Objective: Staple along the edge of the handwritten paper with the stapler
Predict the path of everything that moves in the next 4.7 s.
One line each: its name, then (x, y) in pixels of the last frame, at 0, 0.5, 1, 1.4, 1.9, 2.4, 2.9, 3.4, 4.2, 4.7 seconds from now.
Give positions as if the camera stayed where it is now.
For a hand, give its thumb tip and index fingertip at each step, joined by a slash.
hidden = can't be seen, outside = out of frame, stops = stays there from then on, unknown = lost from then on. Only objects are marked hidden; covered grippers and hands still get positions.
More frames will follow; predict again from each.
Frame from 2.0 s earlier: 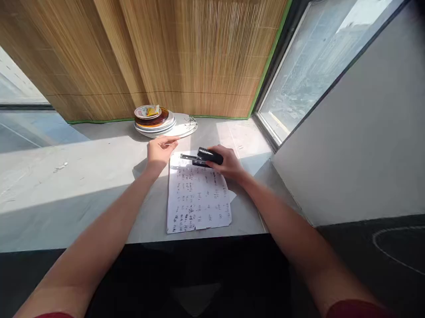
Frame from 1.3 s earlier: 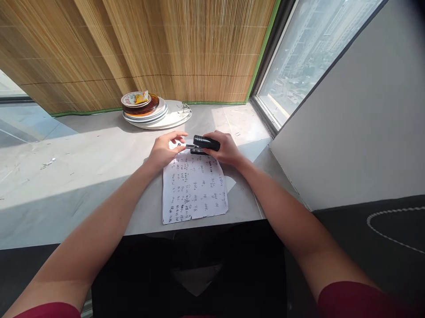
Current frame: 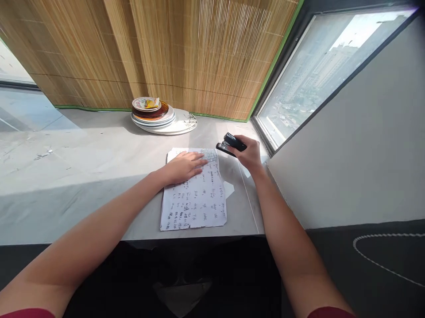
black stapler with orange button: (232, 145) (223, 156) (218, 157) (217, 158) (216, 159) (226, 152) (191, 167) (161, 178) stops
handwritten white paper: (194, 191) (194, 191) (194, 191) (194, 191) (194, 191) (194, 191) (194, 191) (226, 192) (172, 193) (165, 190)
left hand: (201, 170)/(206, 163) (202, 178)/(212, 168) (202, 179)/(213, 167) (203, 181)/(214, 168) (203, 180)/(214, 168) (202, 180)/(213, 170) (165, 132)/(170, 139) (165, 133)/(170, 139) (117, 126)/(117, 148) (108, 160)/(118, 172)
right hand: (227, 146)/(228, 139) (219, 160)/(218, 152) (217, 157)/(209, 151) (216, 158)/(208, 152) (215, 159)/(207, 158) (229, 156)/(226, 146) (192, 168)/(191, 161) (247, 155)/(242, 155) (167, 153)/(174, 144) (164, 153)/(172, 142)

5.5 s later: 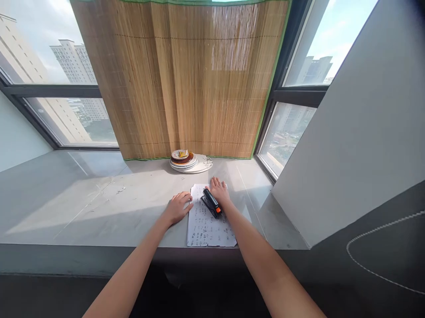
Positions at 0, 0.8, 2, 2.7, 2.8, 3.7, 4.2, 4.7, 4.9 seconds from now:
black stapler with orange button: (211, 203) (211, 203) (200, 204) (205, 202) (204, 202) (200, 200) (200, 197) (199, 206) (207, 196)
handwritten white paper: (210, 216) (202, 214) stops
left hand: (191, 204)/(193, 202) (187, 202)/(191, 197) (190, 211)/(195, 204) (196, 213)/(189, 197) (195, 211)/(188, 196) (158, 192)/(175, 187) (164, 199)/(178, 187) (174, 202)/(179, 191) (177, 203)/(175, 192)
right hand: (207, 186)/(211, 179) (209, 194)/(208, 189) (205, 203)/(206, 202) (225, 194)/(216, 197) (223, 193)/(215, 199) (199, 207)/(199, 190) (207, 202)/(199, 195) (202, 209)/(194, 206) (211, 203)/(208, 195)

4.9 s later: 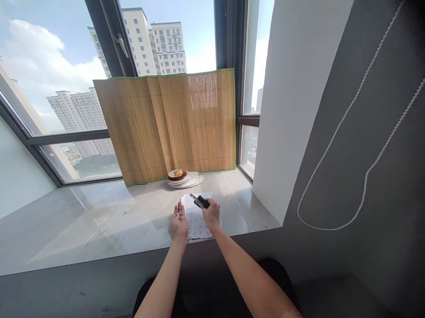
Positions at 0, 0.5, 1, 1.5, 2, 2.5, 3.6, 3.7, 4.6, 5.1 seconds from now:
black stapler with orange button: (202, 202) (200, 209) (199, 208) (201, 209) stops
left hand: (178, 213)/(175, 204) (176, 209)/(174, 202) (188, 205)/(182, 204) (200, 209)/(196, 205) (175, 228)/(174, 223) (170, 218)/(173, 218) (173, 210)/(176, 209) (174, 211)/(176, 211) (179, 229)/(182, 226) (183, 211)/(183, 214)
right hand: (205, 207)/(202, 201) (206, 213)/(202, 206) (195, 208)/(196, 201) (196, 215)/(195, 214) (227, 201)/(225, 201) (221, 192)/(219, 194) (218, 192)/(216, 193) (214, 195)/(212, 194) (204, 215)/(202, 206) (206, 214)/(203, 206)

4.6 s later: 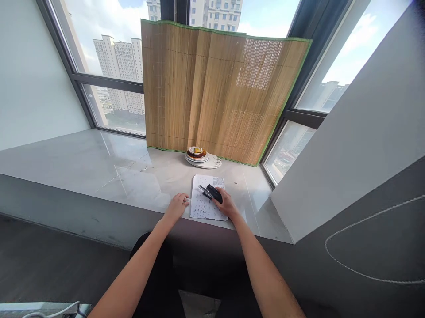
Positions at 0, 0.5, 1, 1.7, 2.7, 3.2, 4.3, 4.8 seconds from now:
black stapler with orange button: (212, 193) (214, 193) (214, 192) (226, 186) (217, 193) stops
left hand: (186, 202)/(190, 200) (195, 187)/(194, 190) (204, 184)/(206, 185) (210, 187)/(211, 188) (202, 183)/(204, 180) (206, 187)/(207, 186) (208, 189)/(209, 187) (210, 191)/(210, 189)
right hand: (213, 198)/(213, 189) (215, 198)/(214, 190) (215, 197)/(214, 189) (227, 189)/(228, 184) (218, 196)/(218, 189) stops

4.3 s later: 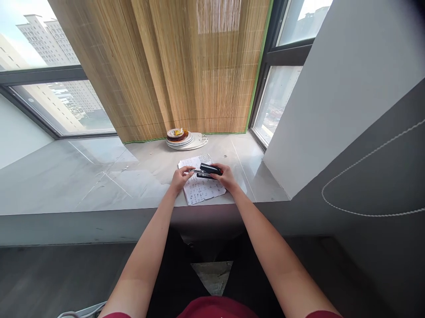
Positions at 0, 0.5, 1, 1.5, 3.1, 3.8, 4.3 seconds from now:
black stapler with orange button: (210, 171) (209, 173) (209, 172) (206, 175) (210, 186) stops
handwritten white paper: (201, 181) (201, 181) (201, 181) (201, 181) (180, 192) (202, 184) (204, 181)
right hand: (210, 174)/(208, 167) (209, 175)/(208, 168) (210, 175)/(208, 169) (206, 178)/(204, 170) (176, 165)/(180, 157) (203, 163)/(205, 156) (221, 148)/(215, 150)

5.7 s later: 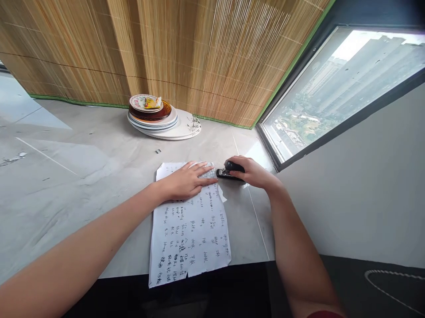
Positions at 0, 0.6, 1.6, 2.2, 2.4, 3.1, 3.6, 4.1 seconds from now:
right hand: (229, 171)/(226, 168) (231, 176)/(220, 165) (228, 158)/(227, 169) (224, 160)/(230, 173) (223, 160)/(229, 174) (222, 160)/(227, 175) (218, 163)/(222, 176) (236, 154)/(236, 170)

